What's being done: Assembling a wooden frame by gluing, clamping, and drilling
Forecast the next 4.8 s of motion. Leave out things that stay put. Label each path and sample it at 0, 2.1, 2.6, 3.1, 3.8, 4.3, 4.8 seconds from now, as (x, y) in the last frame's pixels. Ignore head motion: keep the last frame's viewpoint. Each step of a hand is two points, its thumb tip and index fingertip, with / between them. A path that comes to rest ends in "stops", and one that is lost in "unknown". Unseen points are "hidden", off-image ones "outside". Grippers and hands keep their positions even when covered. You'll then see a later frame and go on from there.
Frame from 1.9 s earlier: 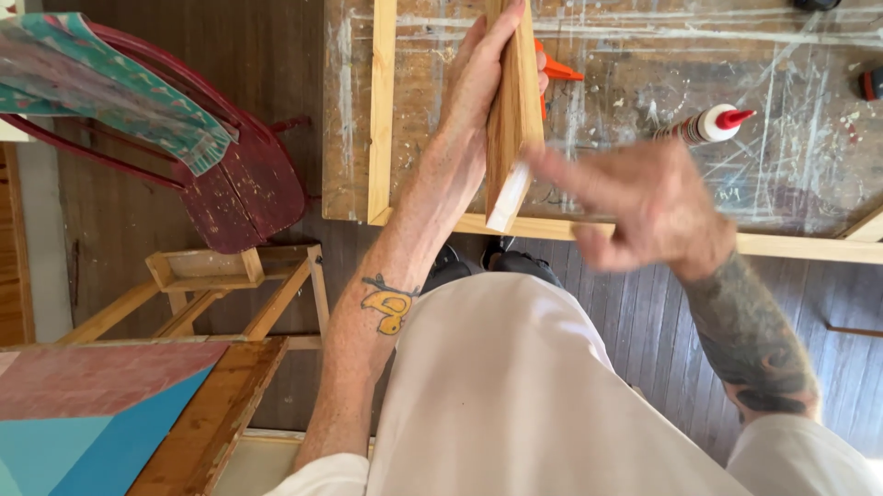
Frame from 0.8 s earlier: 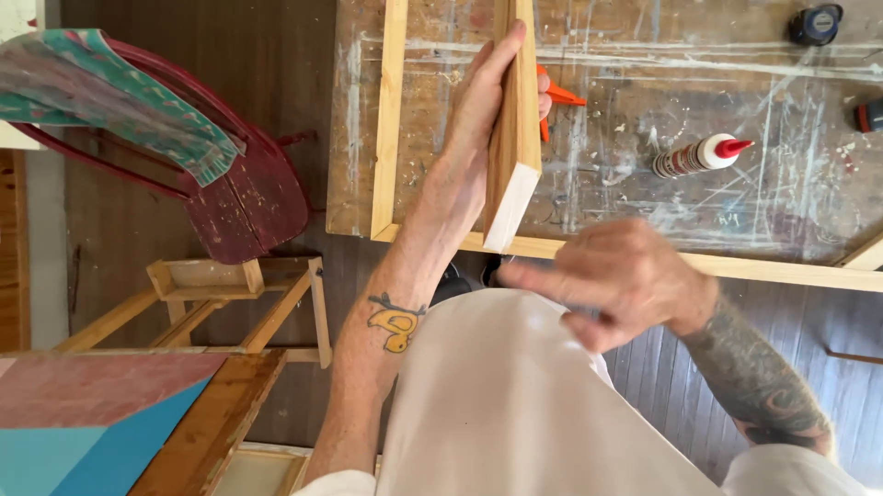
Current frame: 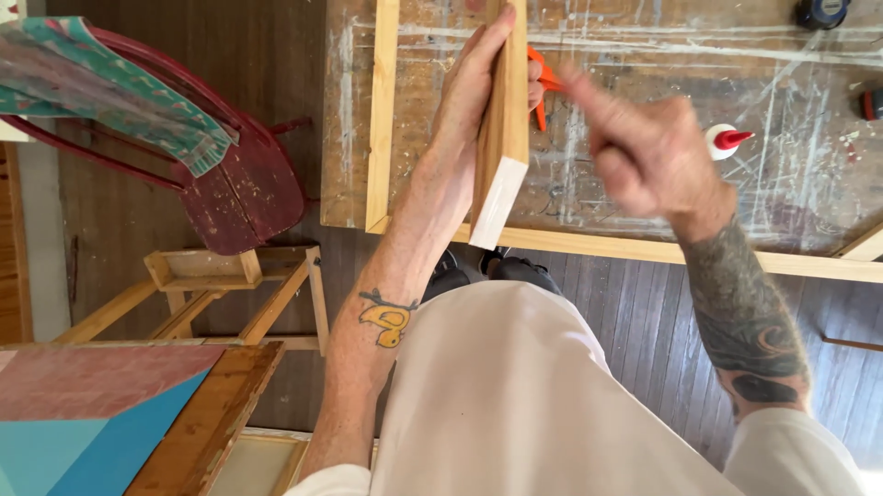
reddish-grained wooden brace: (504, 103) (405, 214) stops
pale wooden brace: hidden hidden outside (507, 196) (490, 233) (479, 175) (392, 30)

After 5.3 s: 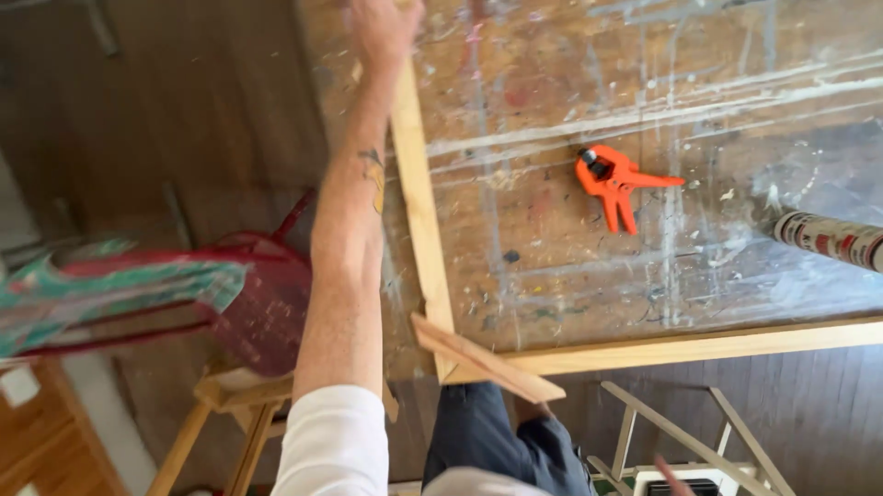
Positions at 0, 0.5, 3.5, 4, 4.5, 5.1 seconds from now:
reddish-grained wooden brace: (486, 361) (486, 361) (502, 307) stops

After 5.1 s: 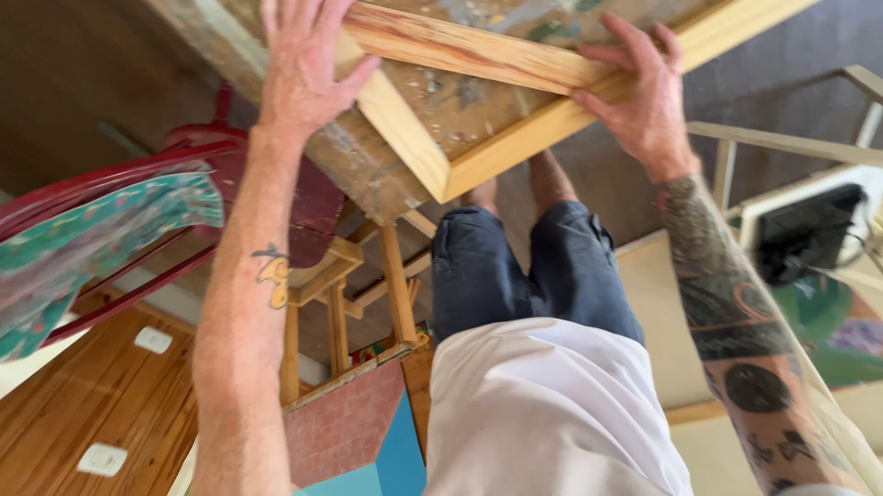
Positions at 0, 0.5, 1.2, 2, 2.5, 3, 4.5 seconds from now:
orange spring clamp: hidden hidden hidden hidden hidden outside (612, 157)
left hand: (381, 62)/outside (379, 64)/outside (379, 71)/(364, 3) (383, 72)/(360, 2) (556, 163)/(563, 69) (553, 150)/(567, 57) (558, 149)/(566, 50)
right hand: (572, 95)/(604, 21) (584, 103)/(607, 20) (590, 104)/(601, 47) (592, 107)/(597, 56) unknown

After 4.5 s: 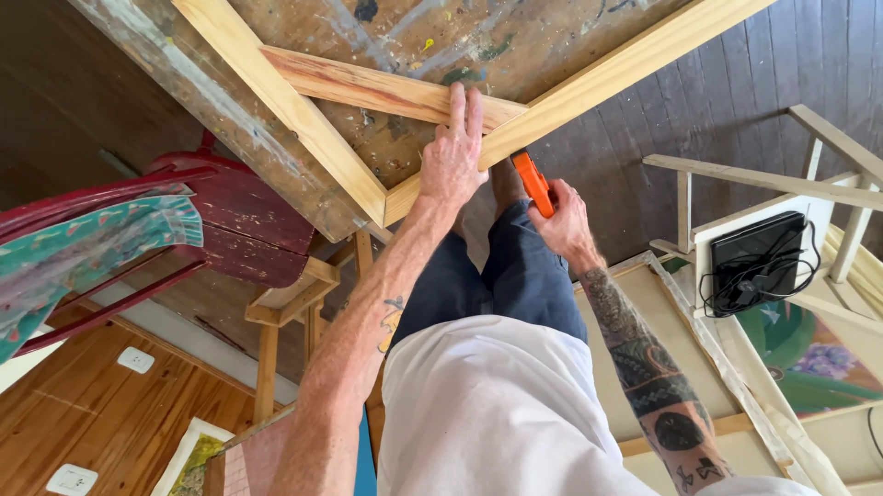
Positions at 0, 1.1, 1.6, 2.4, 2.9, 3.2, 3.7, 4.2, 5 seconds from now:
reddish-grained wooden brace: (393, 94) (396, 94) (398, 110) (406, 114) (420, 113) (414, 114) (420, 114) (399, 105) (388, 101)
orange spring clamp: (533, 183) (524, 153) (529, 179) (529, 179) (529, 179) (529, 179) (529, 179) hidden hidden
orange spring clamp: hidden hidden hidden (574, 254) (361, 346) (329, 350) (242, 176) (261, 126) (273, 118)
left hand: (482, 176)/(472, 91) (489, 181)/(478, 93) (480, 184)/(475, 103) (400, 113)/(390, 97) (285, 76)/(292, 75) (288, 84)/(287, 80) (300, 81)/(298, 82) (274, 75)/(273, 71) (235, 76)/(276, 55)
right hand: (536, 209)/(543, 198) (521, 184)/(528, 171) unknown

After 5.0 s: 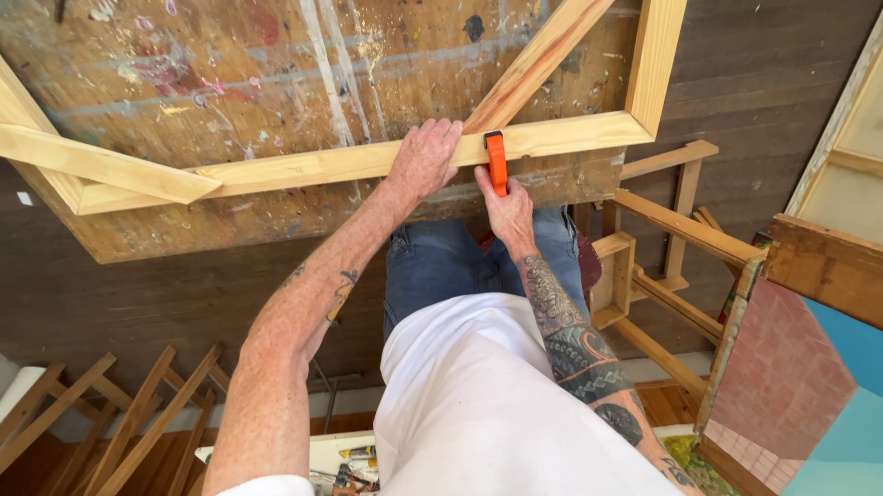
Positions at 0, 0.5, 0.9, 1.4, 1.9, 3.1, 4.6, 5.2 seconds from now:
reddish-grained wooden brace: (542, 55) (543, 51) (543, 53) (546, 56) (546, 51) (567, 28) (548, 31) (547, 37)
left hand: (455, 169)/(459, 129) (453, 172)/(458, 128) (452, 172)/(458, 128) (473, 135)/(468, 136) (470, 136)/(473, 115) (477, 167)/(459, 129) outside outside
right hand: (475, 170)/(492, 195) (468, 160)/(487, 185) (470, 160)/(489, 184) (478, 188)/(498, 184) (515, 129)/(535, 119) (527, 169)/(473, 97) outside outside

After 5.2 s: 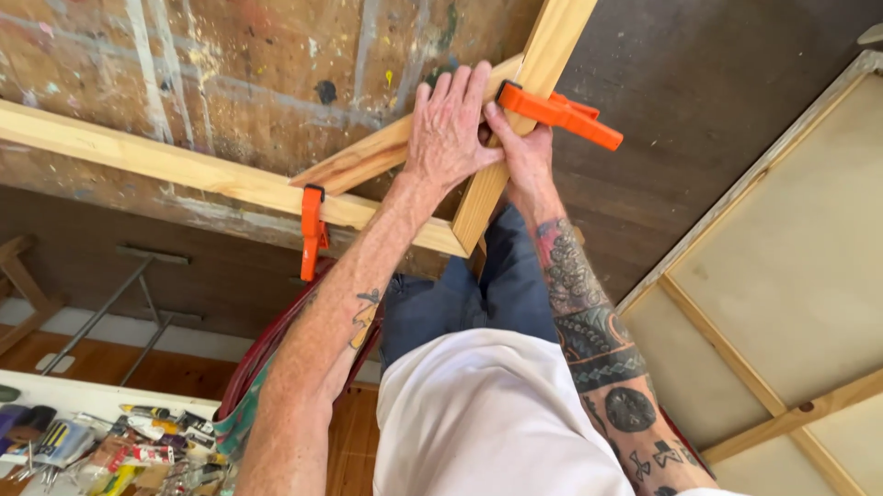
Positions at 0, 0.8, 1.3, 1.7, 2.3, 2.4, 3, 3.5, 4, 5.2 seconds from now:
reddish-grained wooden brace: (393, 143) (404, 142) (393, 147) (399, 152) (402, 151) (399, 155) (397, 151) (383, 152) (381, 151) (376, 145)
left hand: (508, 139)/(484, 65) (537, 149)/(486, 64) (545, 139)/(493, 70) (539, 140)/(492, 76) (544, 139)/(496, 74) (543, 140)/(495, 76) (553, 134)/(490, 74) (395, 191)/(387, 190) (344, 188)/(340, 180) (349, 202)/(348, 205)
right hand: (487, 108)/(496, 103) (618, 136)/(592, 87) (564, 95)/(509, 60) (563, 95)/(511, 66) (571, 86)/(516, 63) (562, 99)/(509, 67) (573, 88)/(510, 60) (562, 70)/(505, 49) (286, 191)/(316, 169) (385, 122)/(409, 113)

